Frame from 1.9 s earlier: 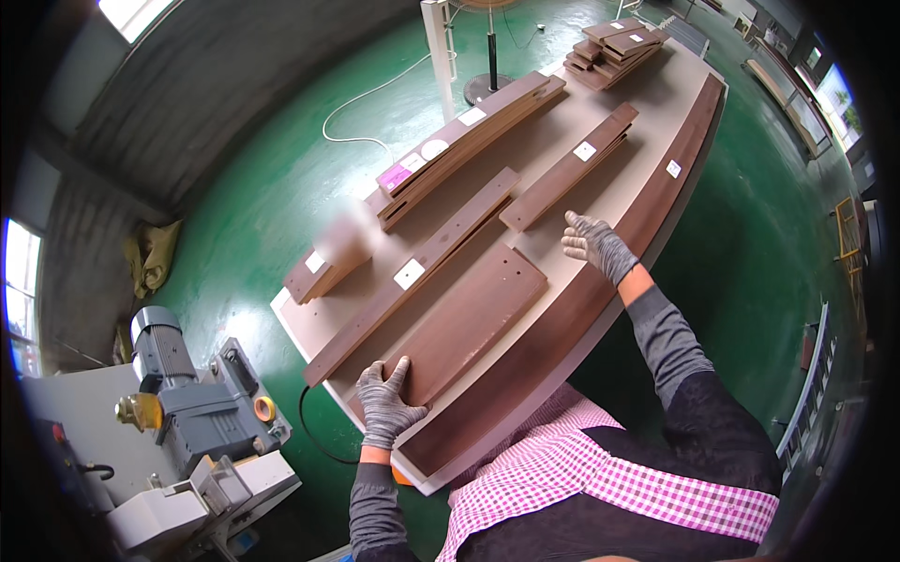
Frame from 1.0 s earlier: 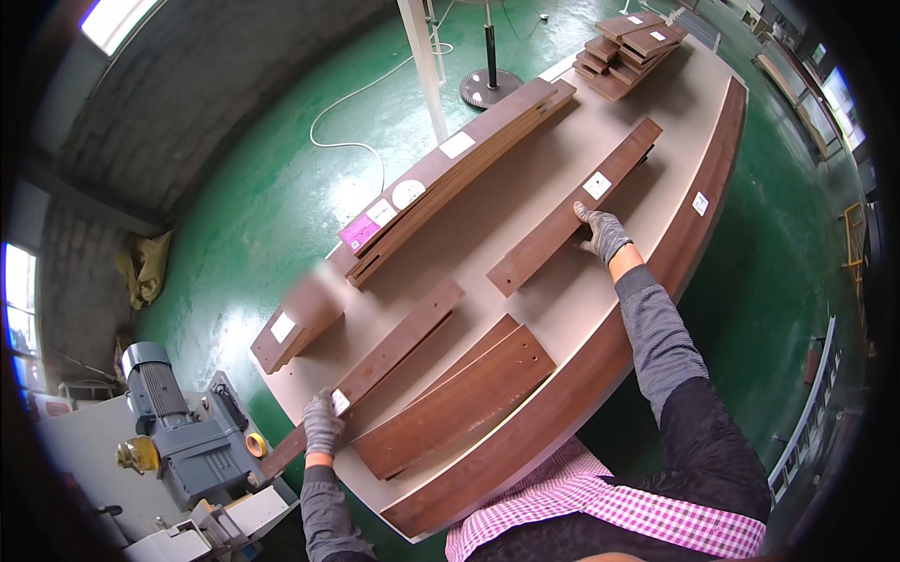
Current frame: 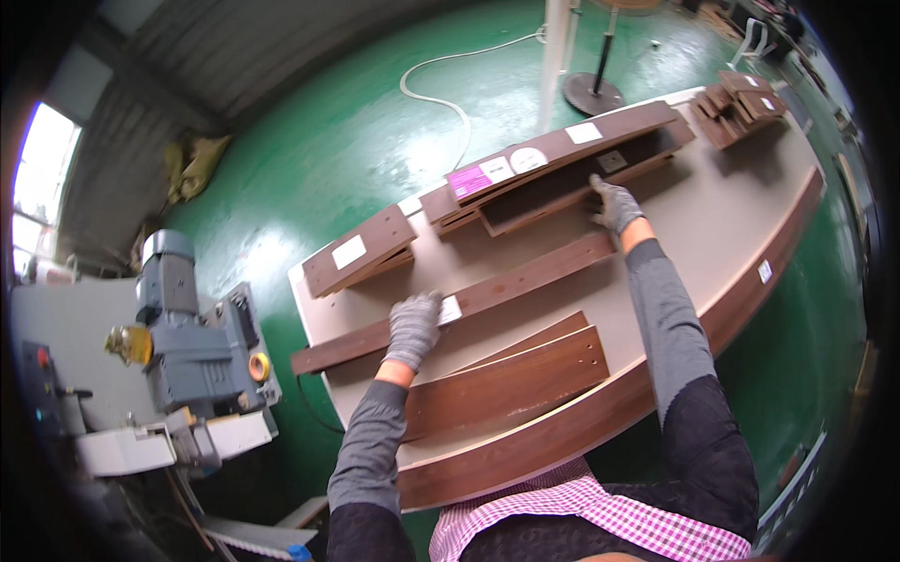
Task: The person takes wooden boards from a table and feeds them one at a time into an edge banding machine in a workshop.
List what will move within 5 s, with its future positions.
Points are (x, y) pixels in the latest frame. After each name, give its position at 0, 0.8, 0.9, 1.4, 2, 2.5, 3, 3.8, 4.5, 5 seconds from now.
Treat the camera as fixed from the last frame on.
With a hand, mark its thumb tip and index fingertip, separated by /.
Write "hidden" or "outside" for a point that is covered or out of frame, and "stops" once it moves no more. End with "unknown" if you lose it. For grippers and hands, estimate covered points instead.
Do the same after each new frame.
stack of medium brown boards: (584, 180) (569, 168) stops
stack of long narrow brown boards: (457, 305) (448, 275) stops
brown board with white label: hidden (183, 495) (195, 483) (261, 503) (549, 421) (781, 403) (790, 157) hidden hidden hidden
left hand: (440, 331)/(435, 307) (197, 499)/(167, 510) (210, 501)/(180, 501) (282, 534)/(246, 519) (393, 444)/(337, 411) (479, 417)/(474, 353) (467, 409)/(440, 352) (498, 388)/(463, 368) (227, 504)/(199, 521) (242, 514)/(222, 514)
right hand: (594, 206)/(595, 185) (477, 350)/(472, 332) (405, 374)/(396, 358) (323, 526)/(298, 515) (592, 439)/(593, 398) (756, 442)/(764, 402) (796, 155)/(790, 159) (764, 115)/(759, 117) unknown

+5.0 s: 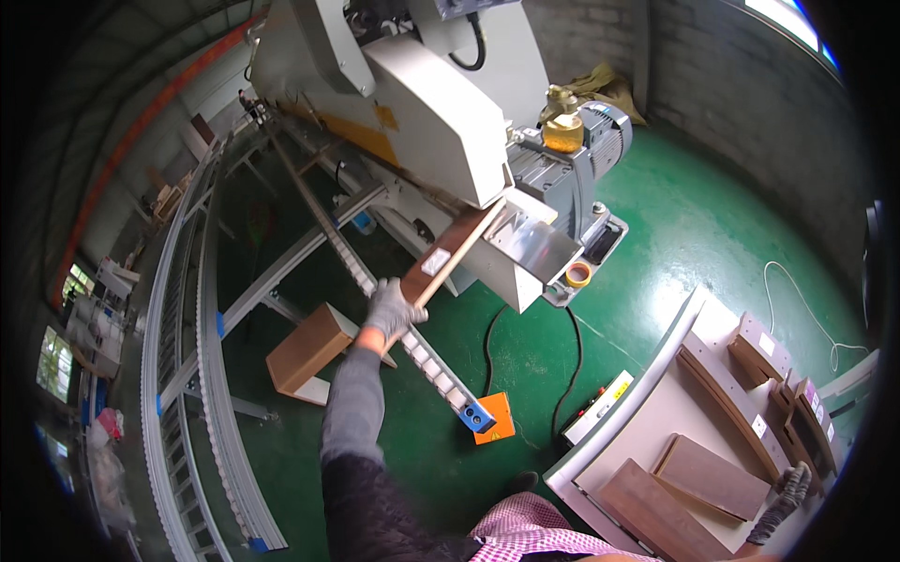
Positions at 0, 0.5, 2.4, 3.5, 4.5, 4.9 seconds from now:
brown board with white label: (440, 260) (749, 482) hidden hidden hidden hidden
brown board with white label: hidden hidden hidden (452, 279) (731, 484) hidden
left hand: (421, 317)/(395, 284) (697, 519)/(721, 477) (563, 422)/(539, 397) (443, 291)/(452, 261) (679, 511)/(679, 484) (432, 355)/(424, 335)
right hand: (794, 470)/(794, 467) (722, 502)/(722, 488) (782, 524)/(789, 516) (670, 405)/(671, 391) (725, 492)/(714, 476) unknown

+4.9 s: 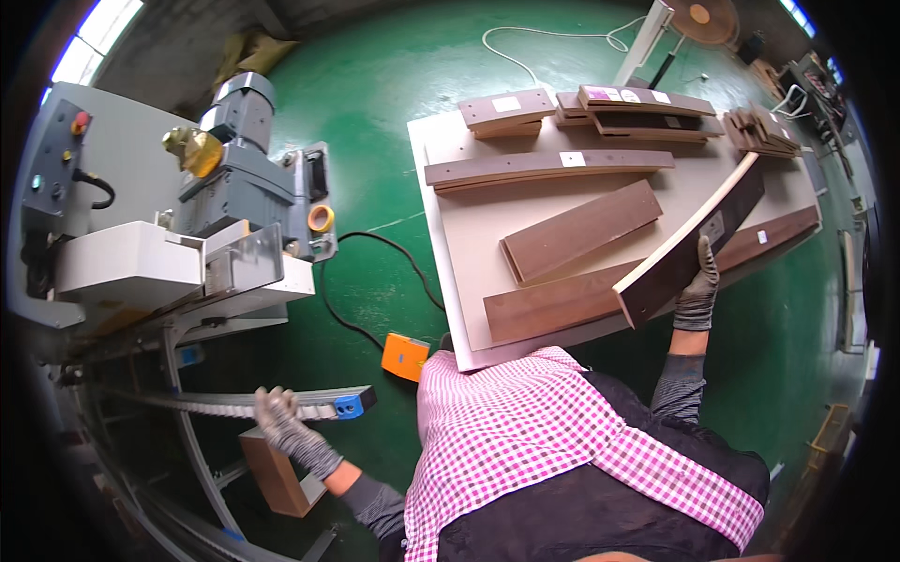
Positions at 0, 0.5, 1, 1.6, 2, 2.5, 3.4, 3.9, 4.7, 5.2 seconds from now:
brown board with white label: (699, 242) (636, 215) (575, 195) (554, 198) (497, 214) (436, 248) (632, 242) (600, 258) (560, 253) (601, 234)
brown board with white label: hidden hidden (148, 362) (189, 334) (214, 340) (393, 233) (608, 243) (562, 247) (551, 250) (609, 203)
brown board with white label: hidden hidden hidden hidden hidden hidden (149, 369) (188, 323) (285, 300) (598, 208)
left hand: (275, 395)/(261, 387) (235, 381)/(205, 383) (199, 362)/(166, 368) (213, 356)/(188, 352) (247, 353)/(236, 361) (392, 290)/(377, 281) (258, 325)/(226, 327) (217, 335)/(194, 337) (296, 326)/(284, 315) (555, 234)/(547, 231)
right hand: (700, 241)/(686, 228) (645, 234)/(629, 220) (578, 194)/(559, 184) (541, 201)/(526, 194) (503, 233)/(492, 221) (432, 266)/(426, 248) (632, 240)/(616, 230) (613, 262)/(594, 250) (571, 266)/(547, 254) (615, 252)/(609, 223)

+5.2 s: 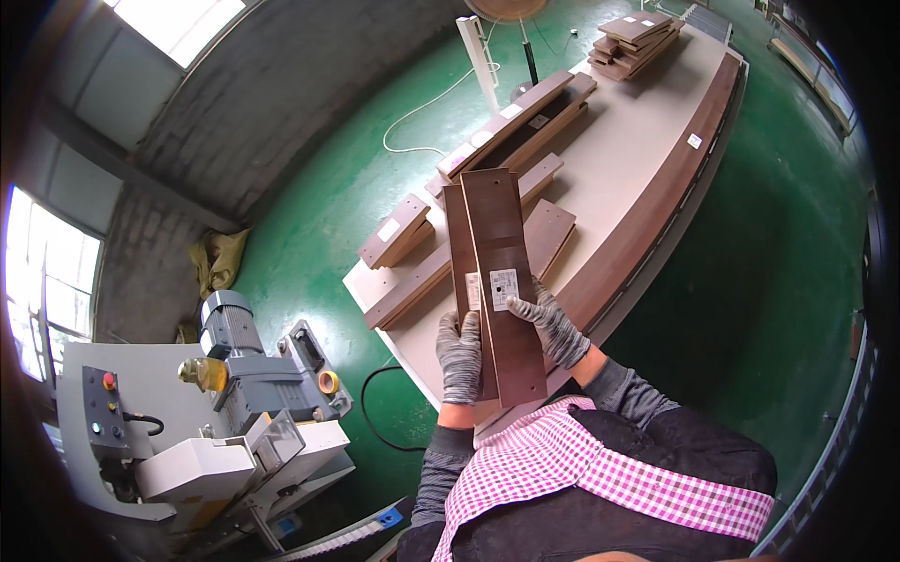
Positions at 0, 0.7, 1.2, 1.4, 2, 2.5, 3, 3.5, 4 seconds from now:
wide plain brown boards: (546, 239) (543, 270) (529, 288) (529, 288) (589, 216) (644, 147) (675, 103) (678, 70) (680, 59)
brown board with white label: (503, 288) (520, 276) (514, 275) (515, 275) (579, 200) (637, 129) (669, 89) (671, 61) (671, 53)
left hand: (470, 312)/(468, 311) (504, 316)/(487, 290) (468, 339)/(461, 350) (467, 331)/(461, 340) (550, 240)/(546, 252) (624, 148)/(621, 164) (667, 88)/(657, 103) (672, 64)/(656, 71) (693, 97)/(683, 96)
right hand: (510, 302)/(503, 276) (509, 288)/(528, 283) (521, 263)/(542, 271) (519, 257)/(530, 271) (608, 224)/(599, 205) (659, 147)/(655, 140) (684, 105)/(679, 98) (678, 55)/(683, 64) (683, 73)/(677, 71)

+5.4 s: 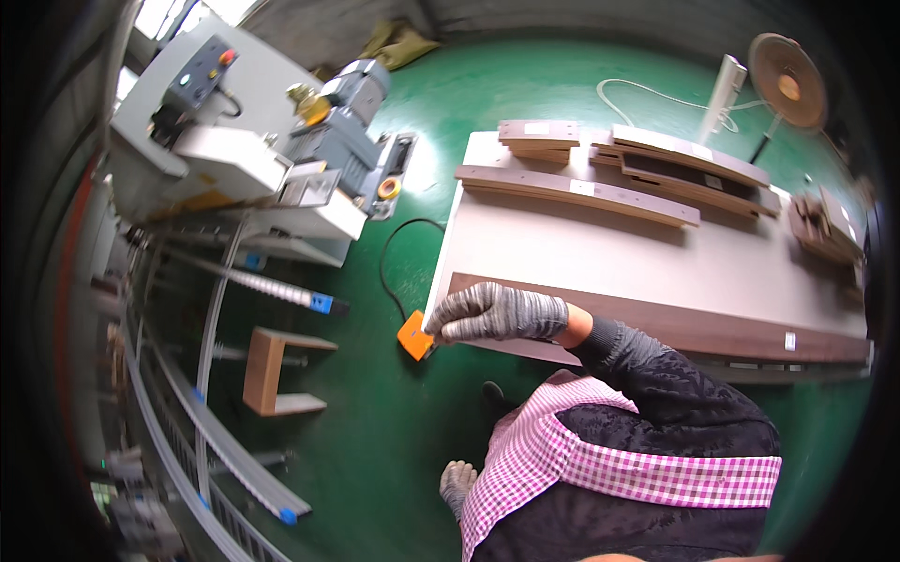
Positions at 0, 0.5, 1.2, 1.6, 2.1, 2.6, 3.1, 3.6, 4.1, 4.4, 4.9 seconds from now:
stack of medium brown boards: (696, 181) (696, 181) (696, 181) (695, 180) (715, 191) (701, 182) stops
long narrow board with purple label: hidden hidden hidden hidden hidden (175, 252) (175, 252) (175, 252) (175, 252) (175, 252) (214, 261)
left hand: (451, 464)/(449, 460) (369, 378)/(369, 372) (402, 377)/(402, 383) (446, 334)/(445, 340) (428, 341)/(425, 348) (359, 343)/(352, 338) (302, 295)/(281, 294) (309, 283)/(288, 276) (290, 279)/(266, 274) (273, 282)/(249, 280) (255, 267)/(228, 266)
right hand: (453, 331)/(439, 327) (488, 303)/(490, 296) (577, 174)/(591, 182) (591, 172)/(598, 188) (617, 190)/(623, 198) (579, 194)/(582, 184) (465, 259)/(471, 253) (395, 297)/(404, 282) (397, 292)/(408, 278) (388, 296)/(403, 288) (406, 297)/(420, 286)

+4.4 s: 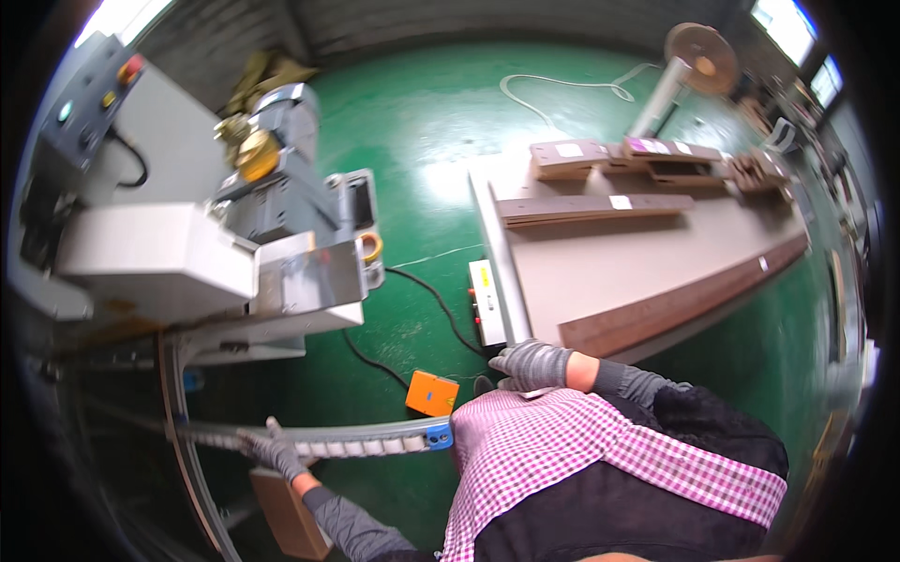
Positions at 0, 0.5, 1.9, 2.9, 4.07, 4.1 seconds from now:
long narrow board with purple label: (179, 443) (201, 449) (625, 227) (641, 207) (624, 207) (624, 207)
left hand: (268, 424)/(235, 434) (236, 415)/(195, 427) (528, 263)/(517, 234) (537, 231)/(530, 209) (552, 234)/(554, 201) (549, 240)/(551, 206)
right hand: (502, 385)/(503, 367) (523, 376)/(521, 356) (641, 245)/(644, 227) (642, 219)/(631, 200) (648, 220)/(646, 183) (648, 220)/(647, 184)

